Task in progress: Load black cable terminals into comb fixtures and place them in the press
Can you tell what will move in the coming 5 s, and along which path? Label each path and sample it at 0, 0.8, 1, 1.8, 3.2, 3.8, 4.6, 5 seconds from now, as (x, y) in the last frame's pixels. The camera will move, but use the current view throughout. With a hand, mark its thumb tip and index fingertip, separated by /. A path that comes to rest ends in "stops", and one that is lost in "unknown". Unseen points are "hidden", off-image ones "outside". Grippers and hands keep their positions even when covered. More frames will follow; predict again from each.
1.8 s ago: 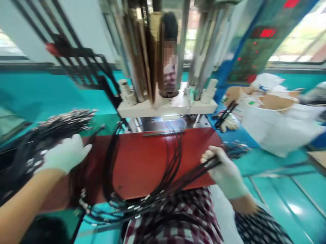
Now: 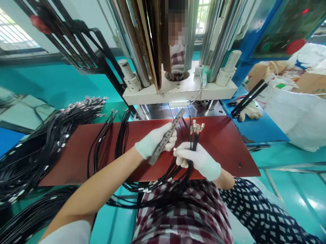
metal comb fixture bar: (167, 136) (175, 132) (172, 131) (170, 131) (170, 130) (170, 132) (170, 132) (173, 130)
black cable bundle with metal terminals: (173, 190) (169, 189) (172, 185) (170, 183) (168, 181) (171, 178) (170, 178) (171, 180)
left hand: (173, 121)/(173, 136) (183, 126)/(179, 133) (179, 123)/(176, 133) (178, 123)/(172, 134) (177, 123)/(173, 134) (177, 124)/(173, 135) (176, 124)/(173, 136) (180, 127)/(171, 136)
right hand: (178, 151)/(178, 156) (170, 151)/(171, 157) (180, 139)/(181, 141) (186, 136)/(184, 145) (169, 145)/(174, 152) (186, 131)/(180, 141) (171, 144)/(174, 146) (170, 143)/(171, 146)

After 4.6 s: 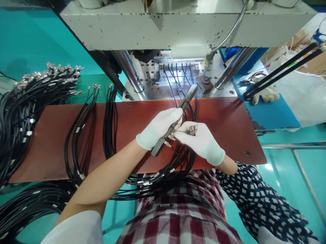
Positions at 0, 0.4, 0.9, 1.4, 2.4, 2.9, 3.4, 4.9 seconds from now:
metal comb fixture bar: (175, 120) (179, 117) (174, 121) (176, 122) (177, 121) (176, 123) (178, 126) (178, 123)
left hand: (183, 109)/(179, 125) (188, 114)/(175, 124) (184, 111)/(178, 124) (186, 111)/(180, 127) (186, 113)/(179, 125) (188, 113)/(181, 128) (189, 116)/(183, 132) (185, 116)/(181, 131)
right hand: (175, 135)/(179, 137) (174, 134)/(175, 136) (189, 141)/(188, 135) (185, 131)/(186, 141) (183, 133)/(186, 134) (187, 140)/(188, 135) (186, 129)/(188, 142) (199, 138)/(201, 139)

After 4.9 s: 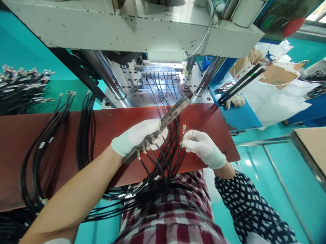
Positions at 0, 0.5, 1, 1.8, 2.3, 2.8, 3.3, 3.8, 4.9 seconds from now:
metal comb fixture bar: (158, 129) (160, 133) (163, 135) (160, 134) (163, 135) (163, 136) (165, 136) (166, 136) (169, 135)
black cable bundle with metal terminals: (164, 186) (161, 188) (161, 186) (162, 186) (160, 185) (159, 186) (159, 185) (157, 187) (152, 188)
left hand: (164, 122)/(162, 136) (171, 126)/(165, 139) (173, 135)/(164, 140) (171, 128)/(165, 139) (172, 132)/(167, 139) (172, 132)/(162, 139) (173, 131)/(164, 139) (172, 130)/(166, 139) (171, 129)/(165, 138)
right hand: (180, 142)/(183, 142) (175, 135)/(174, 139) (172, 136)/(175, 141) (184, 132)/(181, 139) (177, 129)/(181, 143) (180, 134)/(178, 135) (182, 132)/(181, 136) (173, 138)/(176, 144) (164, 146)/(166, 151)

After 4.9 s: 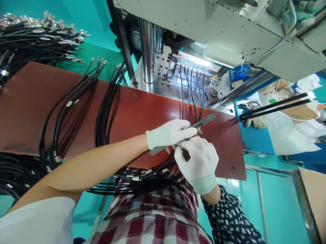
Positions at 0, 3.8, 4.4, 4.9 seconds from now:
metal comb fixture bar: (183, 134) (191, 127) stops
black cable bundle with metal terminals: (168, 182) (202, 175) stops
black cable bundle with metal terminals: (132, 175) (146, 161) (66, 158) outside
metal comb fixture bar: (193, 64) (185, 101) (185, 102) (182, 104)
left hand: (197, 130)/(187, 137) (153, 96)/(157, 106) (75, 35)/(67, 35) (89, 53)/(76, 35)
right hand: (183, 144)/(182, 149) (189, 106)/(196, 108) (191, 106)/(192, 107) (189, 106)/(188, 105)

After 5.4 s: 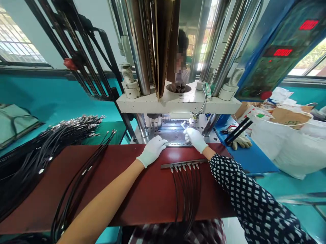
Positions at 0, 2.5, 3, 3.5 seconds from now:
black cable bundle with metal terminals: (187, 213) (187, 213) (187, 213) (198, 229)
metal comb fixture bar: (174, 144) (175, 147) (178, 149) (181, 149)
left hand: (165, 145)/(166, 143) (162, 150)/(162, 146) (163, 149)/(162, 146) (186, 164)/(184, 161)

